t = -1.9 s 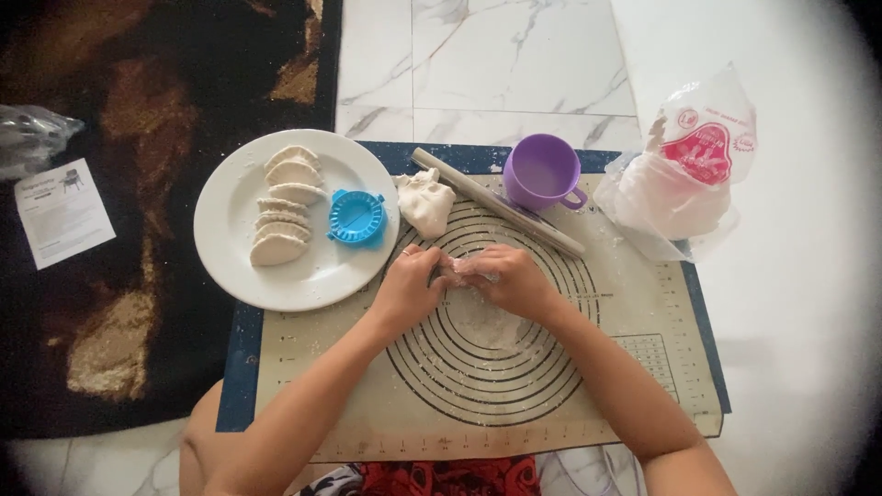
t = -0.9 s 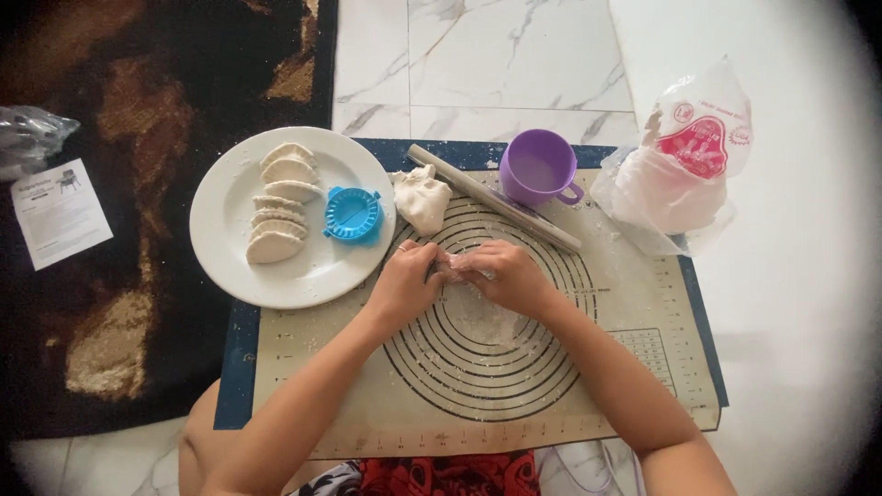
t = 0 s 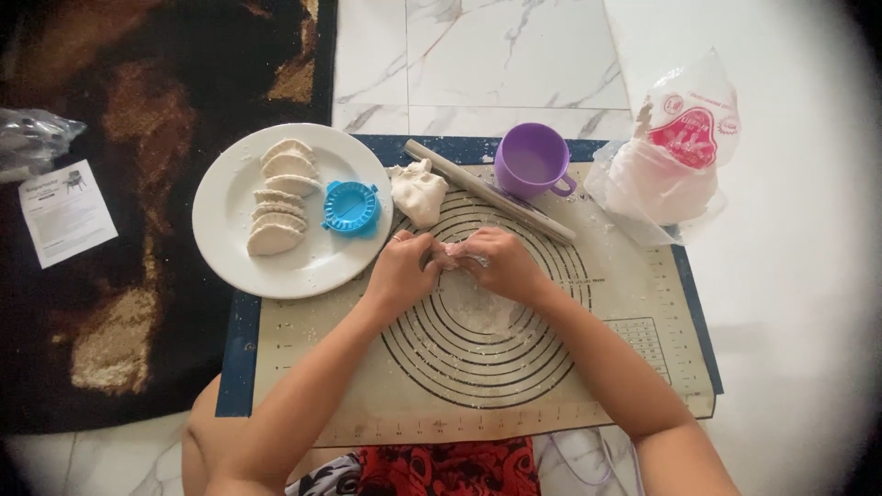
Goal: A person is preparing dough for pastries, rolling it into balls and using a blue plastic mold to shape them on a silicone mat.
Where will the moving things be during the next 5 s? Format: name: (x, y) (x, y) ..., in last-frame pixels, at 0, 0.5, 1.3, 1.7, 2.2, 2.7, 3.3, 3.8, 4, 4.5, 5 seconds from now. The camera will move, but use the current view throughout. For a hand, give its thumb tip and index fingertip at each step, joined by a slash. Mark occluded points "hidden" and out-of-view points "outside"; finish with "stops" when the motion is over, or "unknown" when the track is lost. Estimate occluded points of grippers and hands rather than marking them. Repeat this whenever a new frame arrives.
small white dough ball: (449, 254) (447, 256) (448, 255) (448, 255) (448, 254) (447, 253) (446, 250) (452, 235) stops
left hand: (441, 264)/(438, 256) (437, 270)/(438, 254) (441, 269)/(440, 254) (442, 268)/(440, 254) (443, 267)/(438, 254) (441, 266)/(439, 254) (439, 259)/(438, 245) (451, 248)/(441, 234) stops
right hand: (453, 262)/(453, 258) (454, 263)/(455, 258) (454, 263)/(457, 259) (456, 263)/(457, 258) (454, 262)/(456, 258) (454, 260)/(455, 256) (455, 255)/(452, 249) (447, 250)/(445, 225) (450, 250)/(449, 224) stops

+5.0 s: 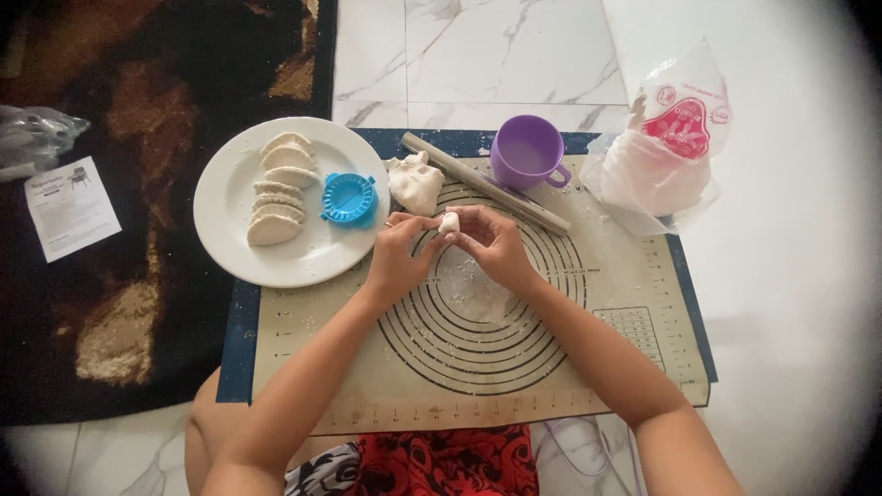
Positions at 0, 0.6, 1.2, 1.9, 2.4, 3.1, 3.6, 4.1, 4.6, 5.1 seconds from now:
small white dough ball: (449, 223) (449, 223) (438, 246) (431, 243) (440, 244) (441, 241) (443, 241) (443, 242) (448, 234) (440, 242)
left hand: (447, 235)/(443, 221) (446, 236)/(443, 226) (433, 250)/(432, 236) (433, 245)/(421, 228) (435, 258)/(430, 231) (438, 256)/(436, 240) (438, 246)/(435, 245) (438, 249)/(436, 246) (439, 240)/(435, 223) (441, 250)/(433, 228)
right hand: (446, 236)/(449, 211) (446, 235)/(448, 211) (440, 254)/(437, 237) (436, 249)/(433, 242) (443, 253)/(438, 227) (443, 245)/(443, 232) (447, 242)/(445, 233) (447, 245)/(442, 235) (441, 252)/(445, 209) (445, 255)/(436, 226)

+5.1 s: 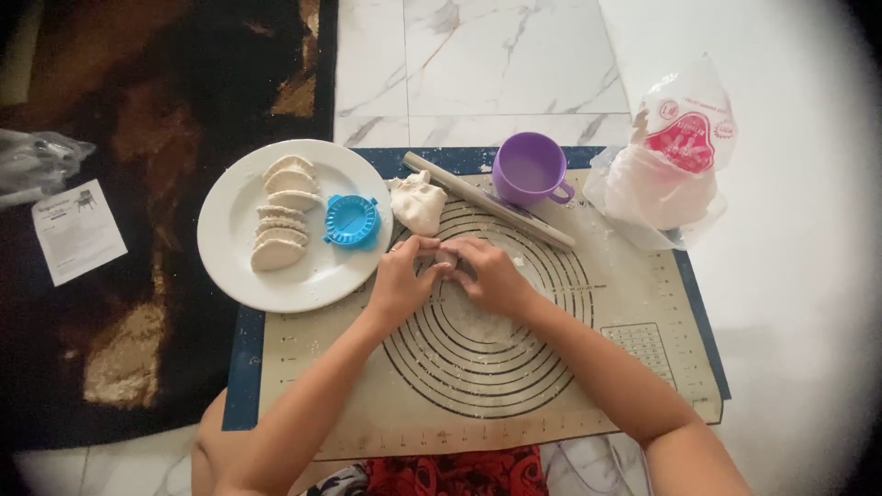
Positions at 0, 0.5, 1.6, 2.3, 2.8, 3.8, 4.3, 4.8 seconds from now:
left hand: (446, 265)/(438, 243) (442, 266)/(432, 237) (443, 278)/(439, 255) (435, 259)/(438, 262) (435, 255)/(435, 259) (447, 293)/(444, 221) (451, 290)/(433, 227) (443, 288)/(440, 237)
right hand: (450, 271)/(441, 242) (444, 261)/(436, 249) (453, 276)/(444, 260) (451, 259)/(441, 250) (459, 271)/(449, 252) (446, 263)/(439, 254) (450, 262)/(443, 253) (457, 278)/(456, 256)

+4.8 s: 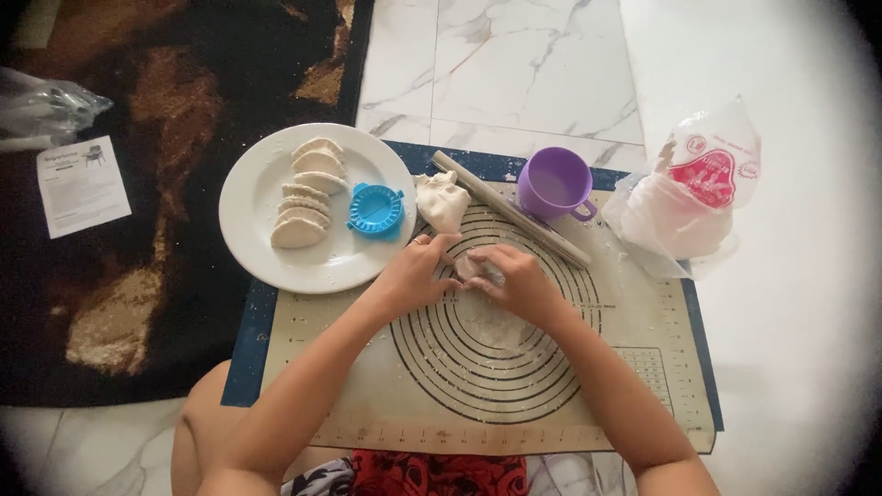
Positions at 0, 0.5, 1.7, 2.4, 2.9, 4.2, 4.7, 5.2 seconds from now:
left hand: (454, 288)/(456, 236) (459, 271)/(457, 261) (457, 266)/(457, 260) (459, 248)/(457, 255) (454, 267)/(455, 255) (466, 259)/(462, 248) (460, 264)/(462, 263) (459, 265)/(461, 263)
right hand: (470, 279)/(471, 257) (470, 272)/(466, 253) (476, 271)/(474, 252) (475, 258)/(475, 244) (469, 271)/(472, 253) stops

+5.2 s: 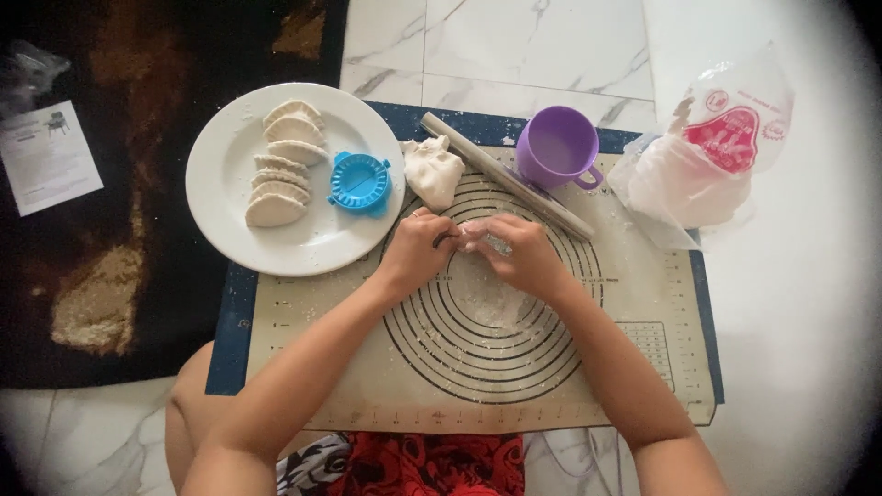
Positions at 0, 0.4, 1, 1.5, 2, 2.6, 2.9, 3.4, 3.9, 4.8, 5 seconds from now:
right hand: (470, 242)/(469, 237) (467, 248)/(467, 219) stops

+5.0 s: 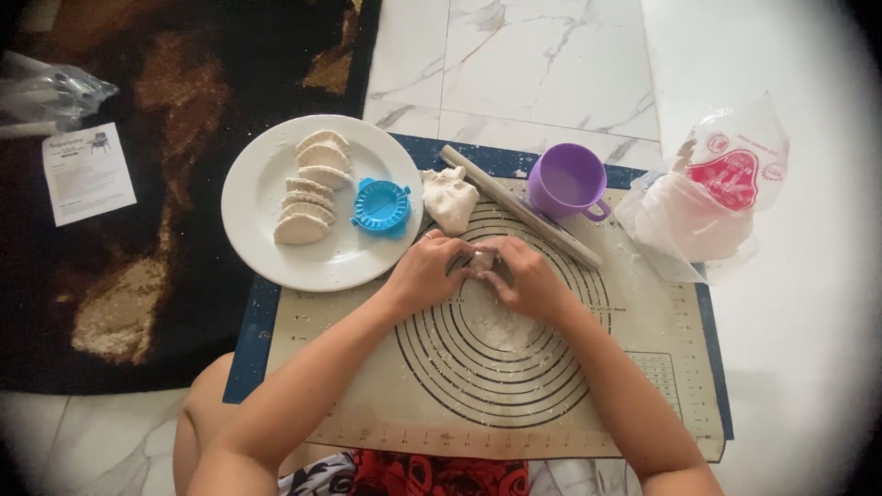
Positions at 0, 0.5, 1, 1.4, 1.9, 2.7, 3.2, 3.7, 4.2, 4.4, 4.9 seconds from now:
left hand: (469, 273)/(470, 251) (473, 275)/(469, 255) (474, 257)/(473, 251) (474, 257)/(471, 253) (474, 256)/(472, 245) (474, 259)/(472, 243) (475, 258)/(468, 248) (471, 249)/(466, 254) (469, 261)/(466, 254) stops
right hand: (482, 272)/(480, 248) (484, 278)/(483, 252) (488, 275)/(487, 251) (491, 273)/(487, 249) (488, 266)/(482, 241) (483, 263)/(481, 243) (481, 261)/(479, 244) (487, 255)/(476, 241) (491, 260)/(480, 241) (490, 268)/(479, 251) (483, 260)/(478, 247)

